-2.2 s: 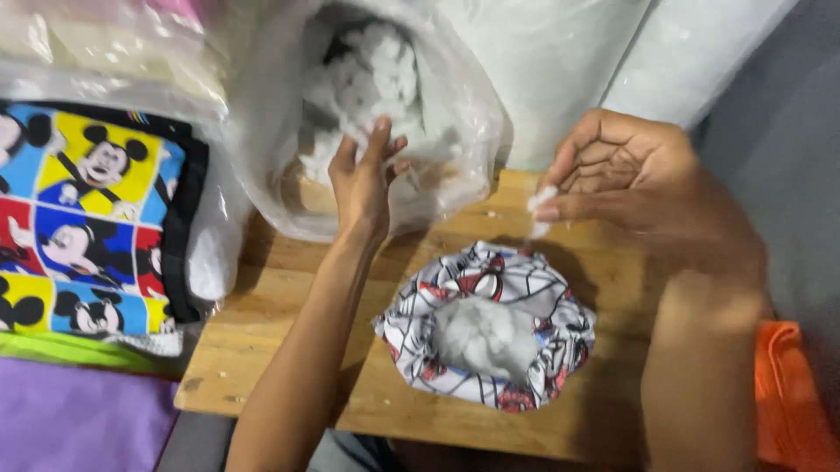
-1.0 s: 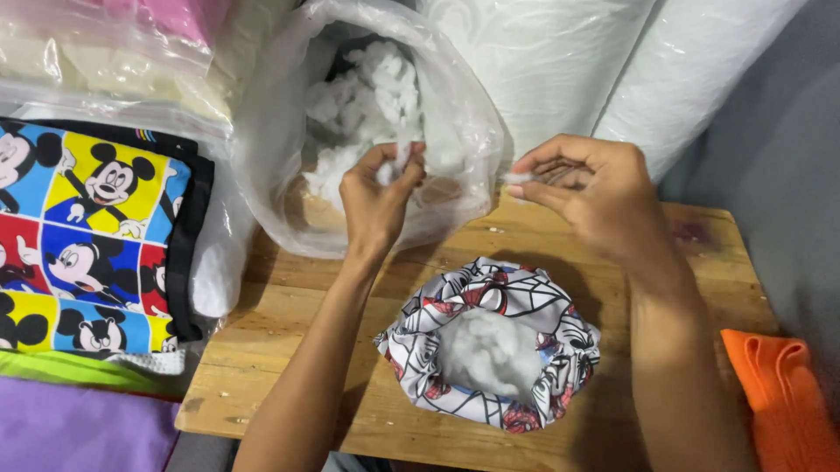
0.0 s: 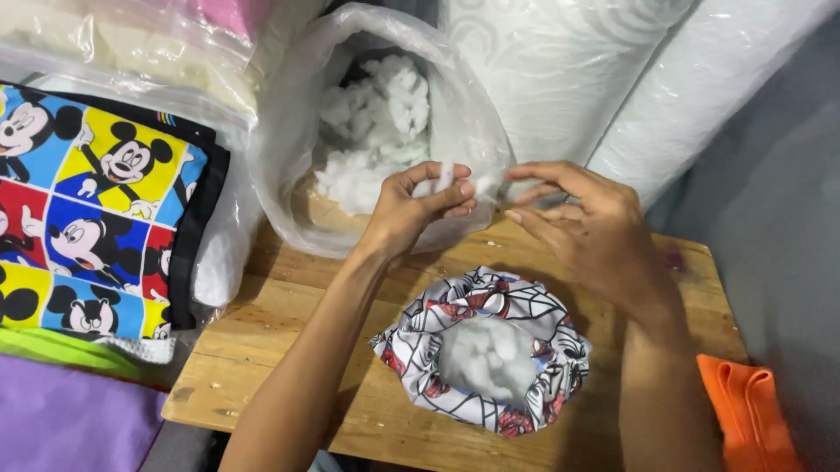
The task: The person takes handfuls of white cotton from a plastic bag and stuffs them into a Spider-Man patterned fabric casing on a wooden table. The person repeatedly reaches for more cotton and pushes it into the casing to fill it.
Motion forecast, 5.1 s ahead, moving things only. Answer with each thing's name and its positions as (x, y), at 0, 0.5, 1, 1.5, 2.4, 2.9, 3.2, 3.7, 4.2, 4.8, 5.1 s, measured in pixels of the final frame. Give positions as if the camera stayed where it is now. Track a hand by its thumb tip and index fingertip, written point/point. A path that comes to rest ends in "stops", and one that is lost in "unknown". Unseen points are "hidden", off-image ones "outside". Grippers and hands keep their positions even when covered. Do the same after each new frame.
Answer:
handful of white cotton: (449, 184) (416, 187) (424, 178) (469, 193) (391, 174) (409, 191) (413, 191) (417, 195) (455, 219) (528, 210) (488, 324)
left hand: (469, 189)/(467, 175) (414, 148)/(441, 147) (404, 135)/(441, 130) (454, 156)/(481, 136) (410, 152)/(413, 154) (407, 152)/(415, 181) (407, 162)/(422, 172) (413, 163)/(420, 184) (443, 184)/(460, 216) (431, 165)/(426, 200) (435, 160)/(425, 209)
right hand: (507, 221)/(508, 178) (517, 328)/(520, 326) (496, 347)/(457, 343) (481, 202)/(491, 180) (564, 195)/(570, 177) (489, 359)/(462, 366) (507, 341)/(471, 325) (515, 353)/(488, 372) (439, 255)/(457, 204) (545, 216)/(564, 199) (510, 345)/(523, 343)

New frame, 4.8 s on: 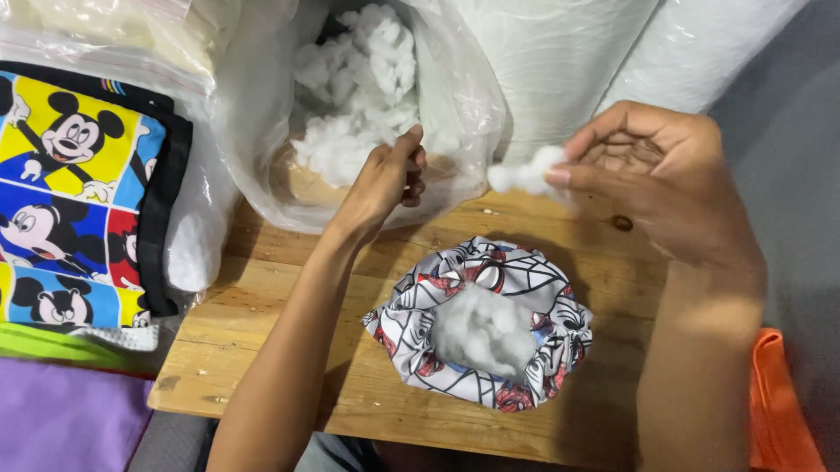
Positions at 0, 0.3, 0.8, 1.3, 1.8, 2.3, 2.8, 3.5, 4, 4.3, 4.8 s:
Spider-Man patterned fabric casing: (479, 325) (479, 325) (479, 325) (479, 325) (479, 325) (476, 313) (476, 313) (476, 310) (479, 304) stops
handful of white cotton: (528, 174) (486, 302) (476, 320) hidden hidden hidden hidden hidden hidden hidden hidden
left hand: (418, 127)/(414, 168) (422, 122)/(414, 178) (462, 154)/(446, 193) (513, 243)/(511, 223) (525, 290)/(532, 252) (479, 276)/(479, 257) (493, 274)/(489, 252) (496, 279)/(486, 252) (465, 341)/(494, 255) (449, 277)/(474, 229) (458, 267)/(474, 227)
right hand: (548, 181)/(569, 160) (511, 323)/(525, 321) (503, 322)/(496, 316) (512, 245)/(518, 229) (521, 294)/(536, 257) (496, 332)/(482, 314) (488, 339)/(480, 322) (460, 339)/(468, 329) (451, 318)/(458, 300) (459, 336)/(460, 311) (464, 334)/(466, 319)

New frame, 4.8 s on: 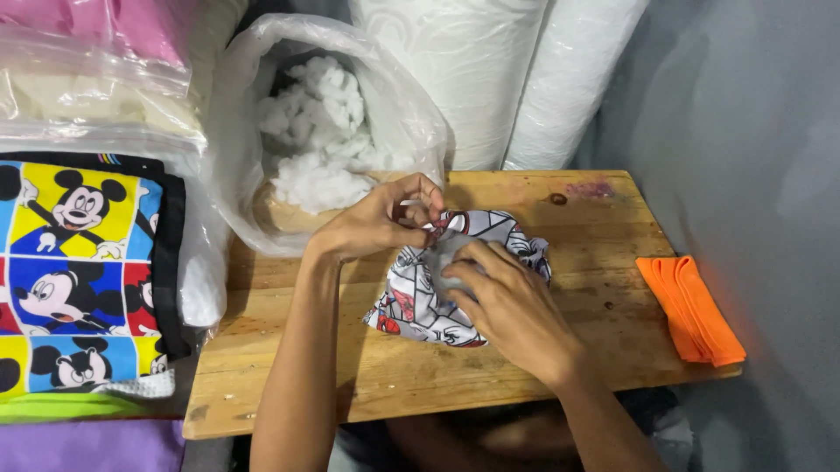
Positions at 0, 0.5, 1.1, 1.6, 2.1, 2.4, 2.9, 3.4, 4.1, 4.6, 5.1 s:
handful of white cotton: hidden hidden (345, 183) (379, 145) (402, 172) (398, 176) (386, 149) (398, 148) (401, 171) (394, 176) (395, 179)
left hand: (436, 244)/(441, 212) (442, 213)/(435, 198) (355, 207)/(340, 171) (391, 145)/(368, 131) (417, 164)/(394, 161) (411, 174)/(399, 156) (345, 181)/(307, 164) (414, 184)/(366, 107) (386, 152)/(395, 162) (404, 175)/(397, 160) (400, 164)/(397, 158)
right hand: (451, 294)/(450, 284) (442, 296)/(440, 298) (499, 116)/(496, 113) (458, 159)/(447, 117) (423, 160)/(422, 142) (411, 155)/(414, 146) (427, 136)/(430, 121) (423, 145)/(425, 125) (414, 151)/(423, 146) (406, 169)/(406, 144) (409, 167)/(411, 145)

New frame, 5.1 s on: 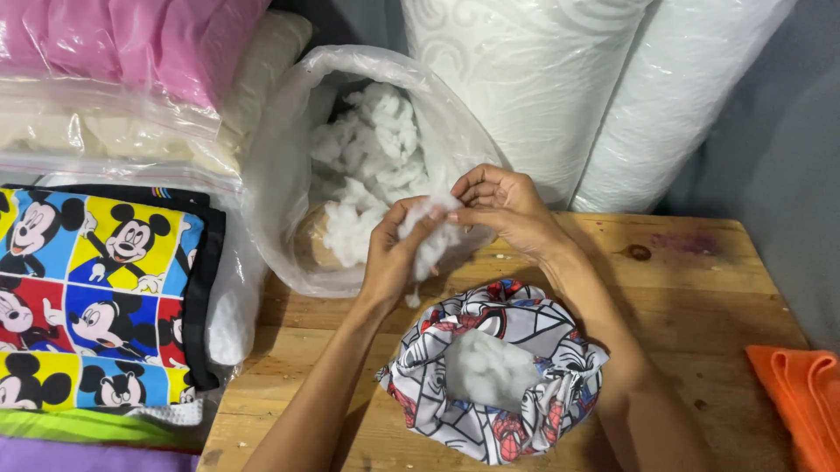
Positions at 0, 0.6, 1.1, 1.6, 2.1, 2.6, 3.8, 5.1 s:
handful of white cotton: (432, 229) (435, 230) (430, 231) (425, 227) (430, 223) (428, 226) (364, 221) (413, 232)
left hand: (439, 213)/(438, 204) (434, 225)/(433, 213) (443, 219)/(437, 207) (437, 219)/(440, 227) (427, 212)/(435, 212) (448, 236)/(438, 198) (376, 201)/(388, 201) (423, 228)/(423, 212)
right hand: (449, 217)/(455, 191) (435, 225)/(442, 193) (451, 210)/(449, 200) (465, 204)/(463, 192) (446, 217)/(444, 203) (449, 216)/(453, 213) (531, 158)/(535, 149) (497, 383)/(466, 357)

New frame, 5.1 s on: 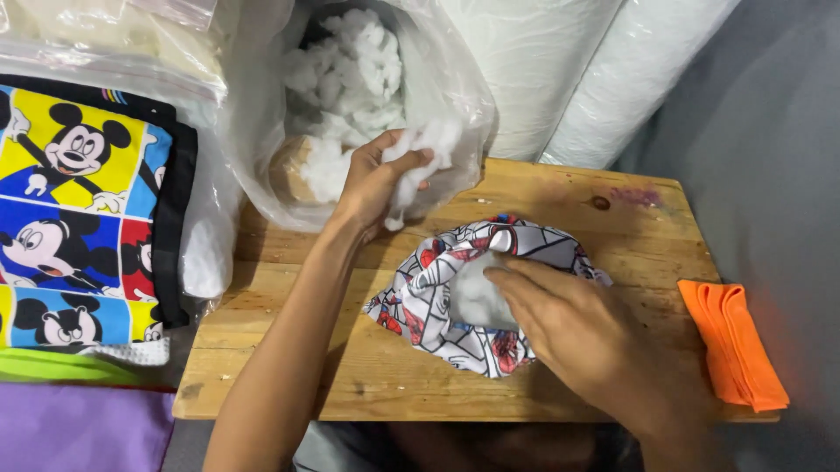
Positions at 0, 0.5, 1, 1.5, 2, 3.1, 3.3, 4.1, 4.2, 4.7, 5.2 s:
handful of white cotton: (420, 160) (434, 168) (377, 154) (384, 147) (407, 171) (424, 151) (413, 163) (388, 174) (390, 180) (381, 154) (392, 155)
left hand: (434, 155)/(429, 141) (450, 169)/(446, 155) (384, 128)/(376, 126) (408, 142)/(396, 132) (414, 142)/(417, 146) (396, 163)/(418, 130) (392, 167)/(413, 141) (333, 141)/(352, 126) (335, 143)/(352, 133) (352, 147)/(361, 136) (380, 164)/(388, 133)
right hand: (511, 296)/(480, 275) (472, 160)/(464, 143) (586, 122)/(612, 83) (518, 288)/(505, 287) (512, 306)/(485, 280) (493, 90)/(498, 81) (546, 71)/(565, 53) (424, 204)/(413, 170) (427, 203)/(417, 179) (469, 133)/(465, 115) (530, 245)/(535, 240)

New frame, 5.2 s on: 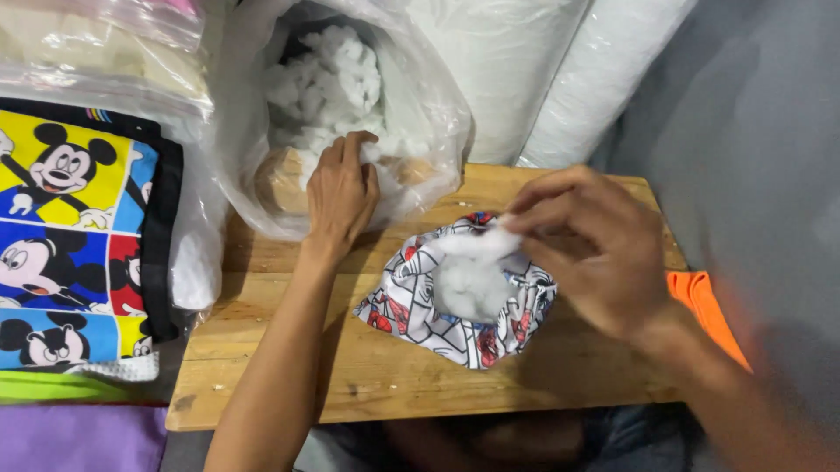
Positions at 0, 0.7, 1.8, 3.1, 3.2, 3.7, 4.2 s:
handful of white cotton: (374, 160) (382, 167) (430, 160) (619, 150) (629, 182) (548, 270) (530, 299)
left hand: (363, 169)/(369, 139) (368, 174)/(377, 151) (407, 152)/(417, 144) (507, 267)/(511, 225) (476, 309)/(490, 301) (547, 333)/(511, 254) (505, 304)/(495, 280)
right hand: (504, 234)/(508, 229) (501, 324)/(468, 291) (448, 169)/(447, 155) (655, 138)/(665, 131) (669, 182)/(679, 170) (594, 252)/(599, 232) (527, 310)/(531, 270)

